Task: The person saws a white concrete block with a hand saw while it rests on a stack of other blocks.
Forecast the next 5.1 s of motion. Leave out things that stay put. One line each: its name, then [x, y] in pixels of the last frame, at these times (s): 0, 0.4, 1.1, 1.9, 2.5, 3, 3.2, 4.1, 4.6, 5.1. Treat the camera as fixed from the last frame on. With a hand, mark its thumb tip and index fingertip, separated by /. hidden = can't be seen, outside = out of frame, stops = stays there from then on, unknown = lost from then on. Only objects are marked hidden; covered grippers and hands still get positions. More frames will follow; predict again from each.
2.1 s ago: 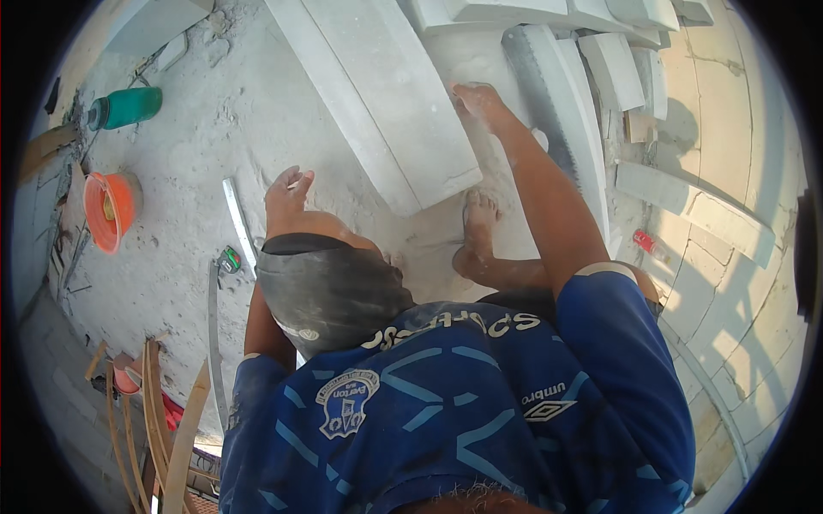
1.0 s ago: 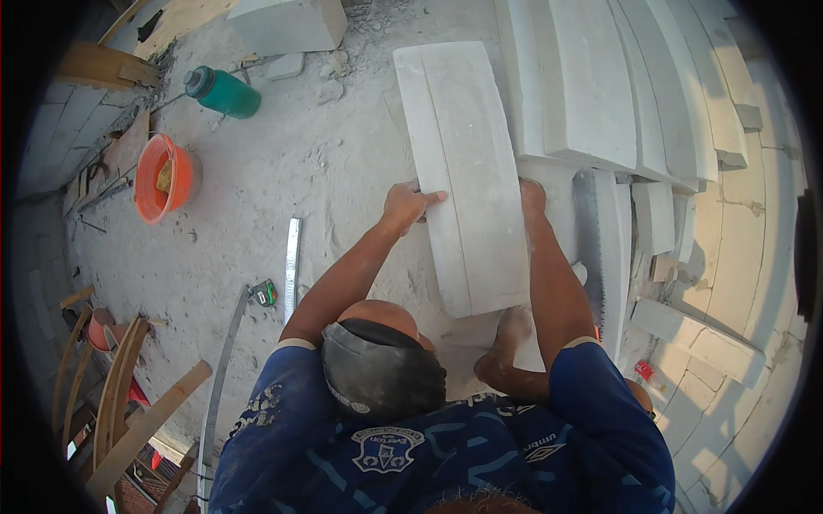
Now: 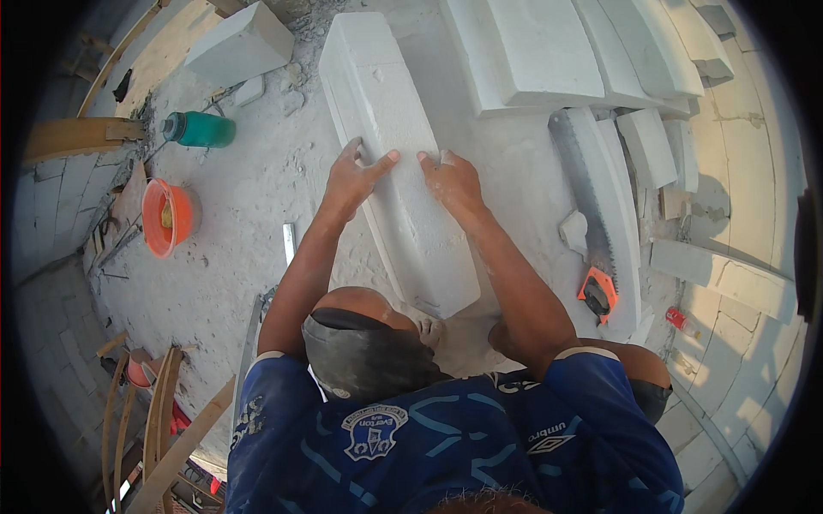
white concrete block with a scored line: [396, 161] [361, 179] [357, 188] [336, 184] [407, 162] [414, 161] [417, 157] [401, 163] [402, 147] [398, 122]
left hand: [396, 155]/[354, 144] [348, 173]/[340, 160] [360, 119]/[295, 101] [309, 140]/[293, 146] [370, 115]/[367, 117] [379, 102]/[377, 110] [382, 111]/[379, 119] [378, 174]/[361, 174] [371, 145]/[358, 146] [371, 134]/[362, 137]
right hand: [423, 152]/[440, 162] [370, 185]/[391, 180] [413, 197]/[420, 199] [366, 180]/[387, 188] [442, 168]/[468, 164] [458, 168]/[472, 162] [480, 144]/[490, 137] [463, 188]/[469, 195] [460, 162]/[462, 171] [586, 283]/[587, 284]

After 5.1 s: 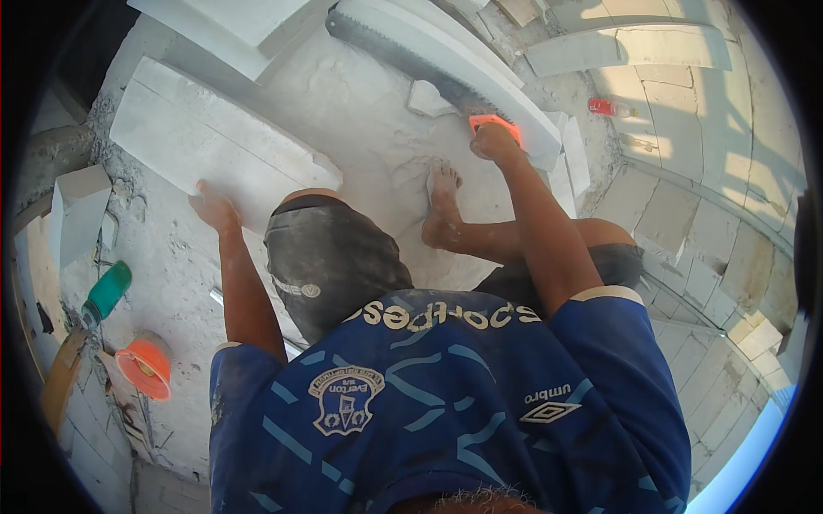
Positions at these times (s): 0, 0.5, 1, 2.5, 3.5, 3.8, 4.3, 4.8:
hand saw with orange handle: [431, 75] [430, 74] [449, 74] [239, 47] [201, 93] [180, 99] [187, 97] [187, 99]
left hand: [199, 179]/[199, 183] [199, 180]/[193, 186] [203, 173]/[196, 180] [205, 187]/[207, 199] [231, 180]/[235, 206] [236, 173]/[241, 197] [228, 180]/[242, 201] [229, 180]/[246, 198]
right hand: [474, 138]/[478, 137] [490, 160]/[491, 147] [538, 185]/[541, 177] [263, 94]/[274, 79] [232, 130]/[237, 113] [221, 128]/[226, 115] [223, 126]/[221, 111] [225, 132]/[222, 115]

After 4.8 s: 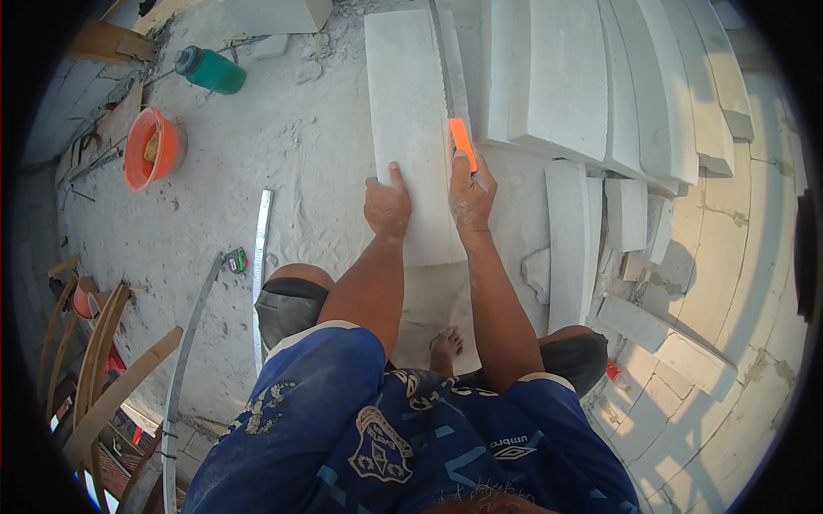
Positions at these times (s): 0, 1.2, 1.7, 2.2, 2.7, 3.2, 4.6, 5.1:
hand saw with orange handle: [453, 87] [441, 63] [445, 67] [444, 50] [447, 48] [446, 49] [441, 76] [438, 77]
right hand: [461, 151]/[465, 136] [447, 104]/[457, 100] [452, 113]/[463, 100] [445, 89]/[456, 82] [449, 95]/[459, 83] [451, 92]/[456, 81] [454, 120]/[456, 106] [454, 119]/[451, 109]

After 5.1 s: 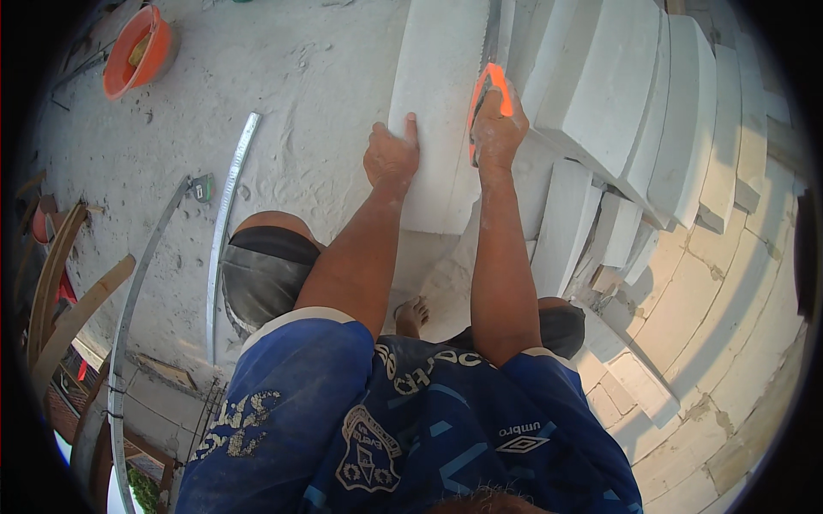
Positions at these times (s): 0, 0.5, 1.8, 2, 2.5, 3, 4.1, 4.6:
hand saw with orange handle: [491, 41] [493, 42] [487, 64] [499, 44] [498, 39] [495, 39] [482, 74] [481, 74]
right hand: [494, 89]/[492, 78] [494, 88]/[494, 75] [482, 123]/[498, 106] [495, 94]/[506, 79] [490, 87]/[505, 75] [487, 96]/[501, 84] [473, 127]/[486, 111] [474, 131]/[490, 112]

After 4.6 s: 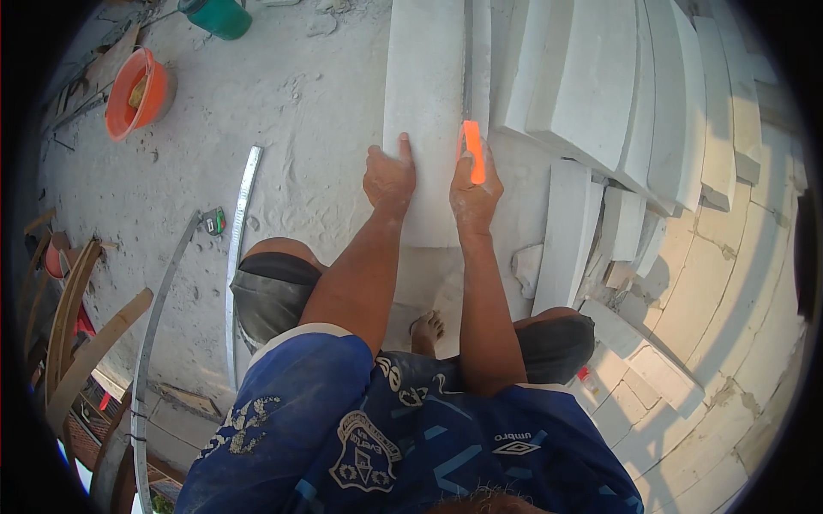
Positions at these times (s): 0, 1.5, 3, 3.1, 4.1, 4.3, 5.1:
hand saw with orange handle: [468, 84] [472, 62] [476, 69] [474, 73] [525, 126] [577, 162] [657, 213]
left hand: [406, 132]/[382, 151] [409, 132]/[382, 148] [415, 132]/[392, 150] [414, 132]/[392, 151] [412, 130]/[388, 148] [410, 130]/[386, 148] [395, 198]/[405, 205]
right hand: [468, 140]/[482, 120] [472, 126]/[485, 106] [486, 112]/[486, 99] [485, 122]/[485, 107] [555, 195]/[548, 185] [596, 251]/[587, 233] [647, 287]/[629, 268]

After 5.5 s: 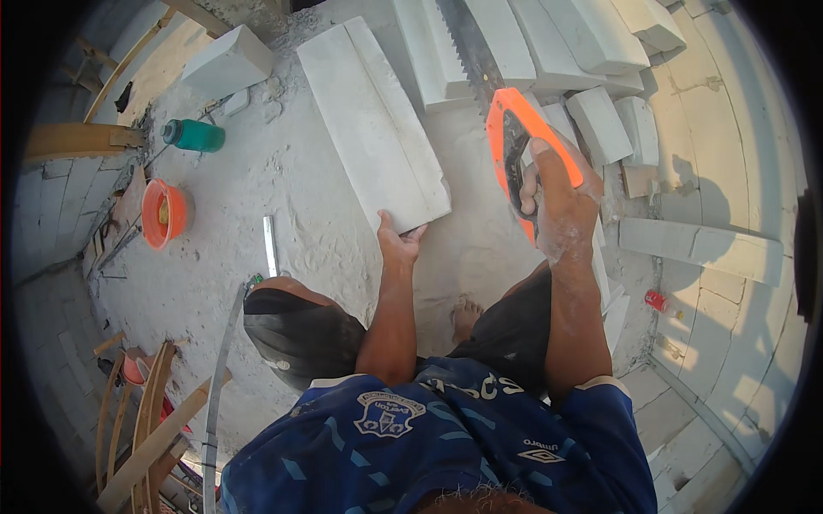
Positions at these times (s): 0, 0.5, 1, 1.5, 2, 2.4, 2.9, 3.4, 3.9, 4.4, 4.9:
white concrete block with a scored line: [374, 125] [360, 89] [362, 91] [365, 91] stops
hand saw with orange handle: [484, 71] [486, 88] [411, 91] [365, 56] [356, 49] [390, 93] [409, 130] [426, 162] [441, 184] [420, 158] [407, 139]
left hand: [379, 204]/[393, 203] [371, 164]/[387, 165] [346, 95]/[319, 105] [357, 92]/[323, 102] stops
right hand: [532, 141]/[523, 125] [546, 152]/[529, 140] [465, 144]/[460, 137] [397, 91]/[401, 89] [379, 74]/[385, 75] [419, 129]/[421, 128] [446, 191]/[448, 179] [464, 234]/[467, 216] [485, 264]/[485, 245] [460, 228]/[460, 212] [447, 208]/[446, 195]

